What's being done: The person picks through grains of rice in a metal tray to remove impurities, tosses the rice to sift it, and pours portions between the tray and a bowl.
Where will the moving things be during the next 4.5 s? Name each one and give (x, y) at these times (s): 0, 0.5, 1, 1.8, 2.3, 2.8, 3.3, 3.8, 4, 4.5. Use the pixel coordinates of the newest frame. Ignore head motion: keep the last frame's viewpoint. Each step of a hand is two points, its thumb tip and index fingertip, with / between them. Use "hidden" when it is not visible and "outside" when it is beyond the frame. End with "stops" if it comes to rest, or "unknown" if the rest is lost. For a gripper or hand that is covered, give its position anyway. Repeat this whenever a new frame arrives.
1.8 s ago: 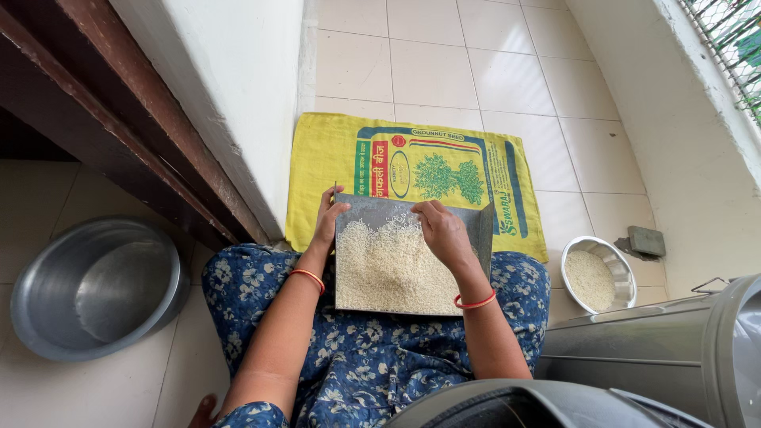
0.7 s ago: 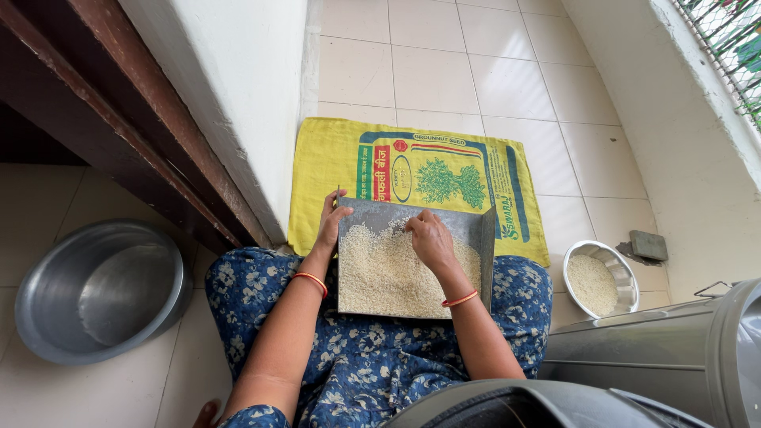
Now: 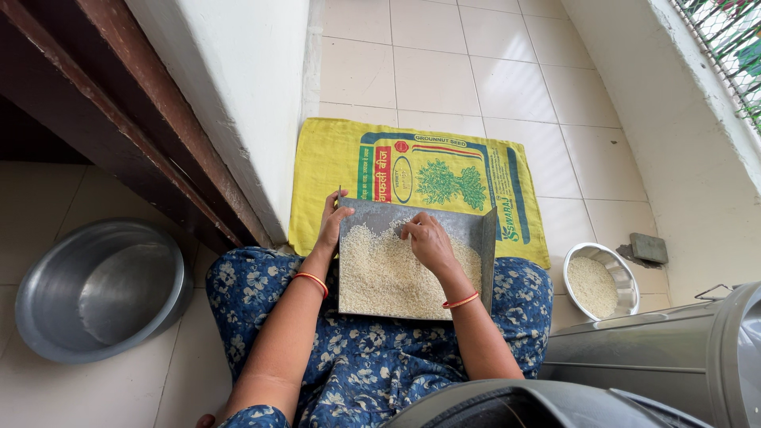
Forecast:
right hand: (413, 231)/(405, 235) (418, 229)/(408, 223) (393, 265)/(392, 262) (411, 219)/(405, 213) (404, 257)/(407, 259) (415, 221)/(409, 214) (427, 228)/(423, 224) (410, 255)/(409, 253) (421, 250)/(418, 251) (393, 234)/(396, 233)

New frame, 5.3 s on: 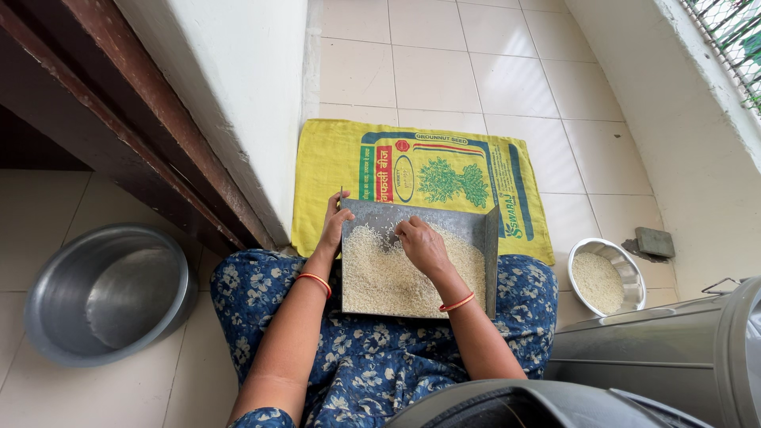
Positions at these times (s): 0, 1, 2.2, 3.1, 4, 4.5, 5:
right hand: (401, 235)/(400, 233) (397, 237)/(401, 237) (526, 215)/(535, 206) (430, 271)/(423, 265) (441, 234)/(438, 229) (422, 237)/(428, 237) (437, 232)/(443, 230)

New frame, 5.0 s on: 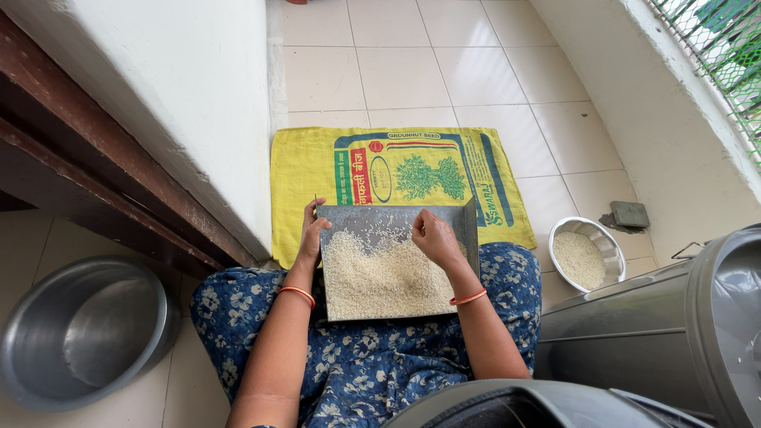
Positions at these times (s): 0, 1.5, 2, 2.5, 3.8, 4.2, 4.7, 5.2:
small steel bowl: (586, 254) (599, 249) (598, 250) (512, 148) (335, 185) stops
round grey plastic bin lid: (734, 329) (734, 329) (734, 329) (734, 329) (734, 329) outside outside (579, 114)
right hand: (415, 230)/(421, 226) (581, 247)/(576, 254) (580, 255)/(585, 251) (520, 183)/(515, 182) (609, 244)/(632, 231) (681, 322)/(718, 318) (732, 271)/(757, 282) (570, 141)/(578, 136)

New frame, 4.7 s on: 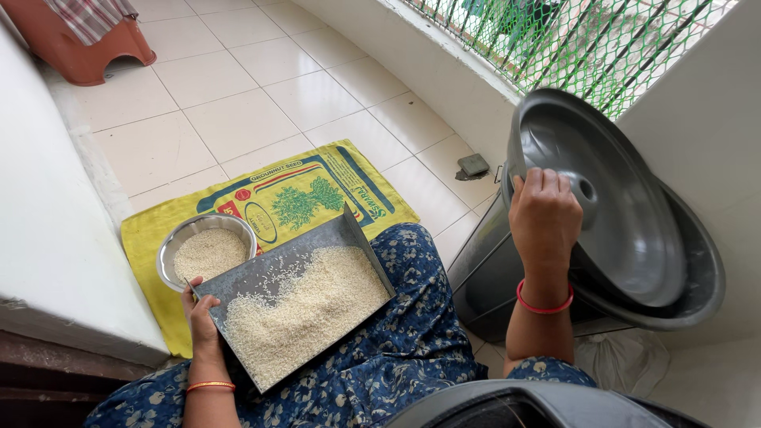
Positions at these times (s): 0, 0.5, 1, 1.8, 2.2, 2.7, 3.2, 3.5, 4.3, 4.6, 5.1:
rectangular metal winnowing tray: (296, 300) (296, 295) (293, 291) (293, 291) (327, 221) (381, 178) (396, 170) (403, 162) (400, 179) (386, 201) (347, 241)
round grey plastic bin lid: (594, 200) (386, 100) (405, 151) (411, 163) stops
left hand: (213, 301)/(200, 277) (210, 297)/(198, 276) (209, 296)/(196, 273) (206, 294)/(202, 281) (265, 245)/(254, 227) (337, 170)/(326, 162) (363, 141)/(356, 147) (364, 134)/(360, 141) (337, 172)/(345, 177) (324, 213)/(322, 206) (294, 295)/(271, 253)
right hand: (514, 180)/(529, 181) (385, 127)/(387, 121) (394, 181)/(393, 178) (361, 244)/(362, 227) (396, 209)/(396, 200) (438, 201)/(432, 192) (443, 196)/(441, 194) (451, 182)/(455, 182) (446, 170)/(464, 162) (440, 203)/(457, 192) (421, 246)/(422, 236)

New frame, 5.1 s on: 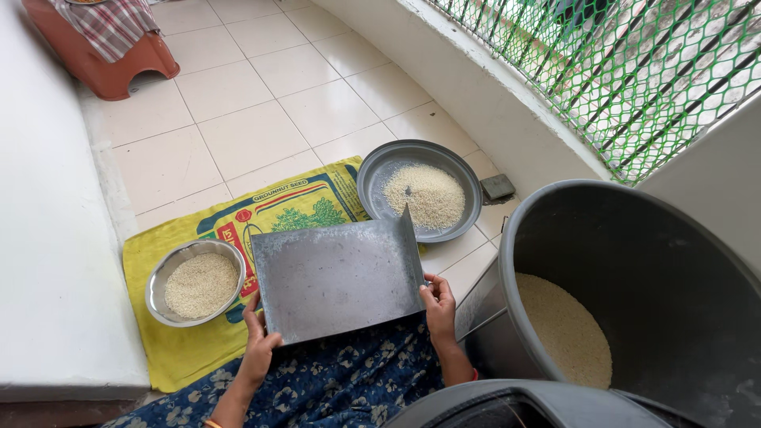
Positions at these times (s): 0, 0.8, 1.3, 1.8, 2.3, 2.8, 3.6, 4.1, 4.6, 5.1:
rectangular metal winnowing tray: (340, 279) (301, 308) (293, 306) (300, 300) (292, 300) (320, 315) (313, 317) (310, 317) (260, 321) (280, 288)
small steel bowl: (196, 283) (196, 283) (196, 283) (186, 283) (210, 212) (255, 284) (410, 209) (438, 218) (404, 223) (404, 223)
left hand: (278, 339)/(259, 290) (231, 332)/(227, 313) (235, 339)/(233, 332) (237, 341)/(237, 332) (236, 341)/(234, 328) (244, 345)/(241, 314) (239, 347)/(238, 325) (236, 349)/(236, 323) (184, 337)/(205, 324) (185, 318)/(202, 307)
right hand: (423, 286)/(425, 274) (380, 281)/(382, 268) (303, 247)/(301, 228) (219, 272)/(227, 269) (261, 219)/(261, 211) (309, 244)/(306, 225) (442, 235)/(451, 224) (449, 235)/(463, 230) (337, 296)/(345, 263) (348, 252)/(350, 237)

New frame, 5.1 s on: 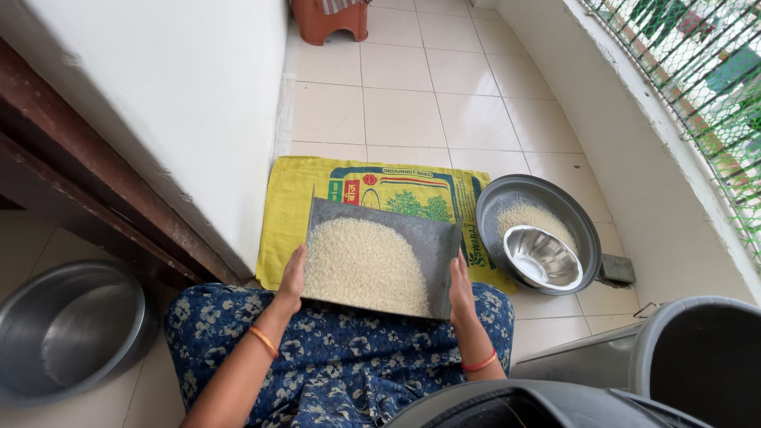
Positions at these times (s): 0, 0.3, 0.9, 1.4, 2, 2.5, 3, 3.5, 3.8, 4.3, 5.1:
rectangular metal winnowing tray: (379, 259) (406, 195) (399, 192) (386, 227) (383, 228) (384, 254) (382, 259) (390, 223) (383, 247) (388, 266) (377, 238)
left hand: (301, 244)/(310, 241) (308, 204)/(311, 188) (299, 203)/(310, 189) (305, 217)/(308, 215) (302, 226)/(304, 224) (304, 241)/(313, 237) (303, 253)/(308, 247) (305, 224)/(307, 219) (304, 238)/(318, 235) (307, 258)/(309, 254) (293, 236)/(312, 230)
right hand: (453, 260)/(456, 247) (499, 218)/(496, 201) (491, 217)/(487, 201) (466, 233)/(464, 224) (469, 223)/(468, 209) (463, 262)/(460, 249) (462, 257)/(459, 246) (470, 231)/(470, 218) (463, 246)/(462, 236) (463, 265)/(461, 253) (460, 228)/(461, 217)

